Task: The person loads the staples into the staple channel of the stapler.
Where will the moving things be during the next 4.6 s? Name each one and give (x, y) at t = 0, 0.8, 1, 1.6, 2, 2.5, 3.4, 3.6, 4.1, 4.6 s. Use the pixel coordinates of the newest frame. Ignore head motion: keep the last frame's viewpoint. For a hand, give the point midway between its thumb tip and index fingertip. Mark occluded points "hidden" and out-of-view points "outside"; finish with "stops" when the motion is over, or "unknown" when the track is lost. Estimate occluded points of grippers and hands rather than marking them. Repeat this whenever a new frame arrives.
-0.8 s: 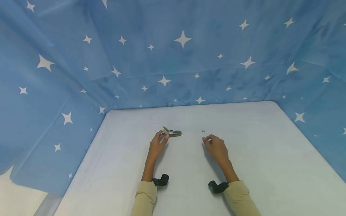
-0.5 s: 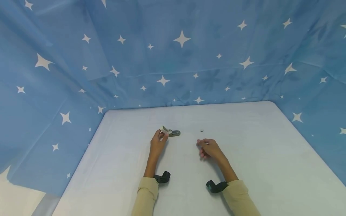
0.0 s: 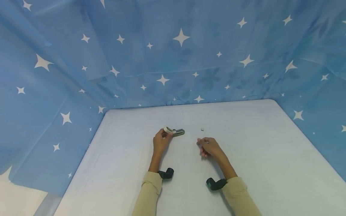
small white and metal stapler: (175, 132) (183, 134) stops
left hand: (173, 132) (182, 134) stops
right hand: (201, 142) (201, 142) (200, 142) (201, 142) (201, 141) (205, 128) stops

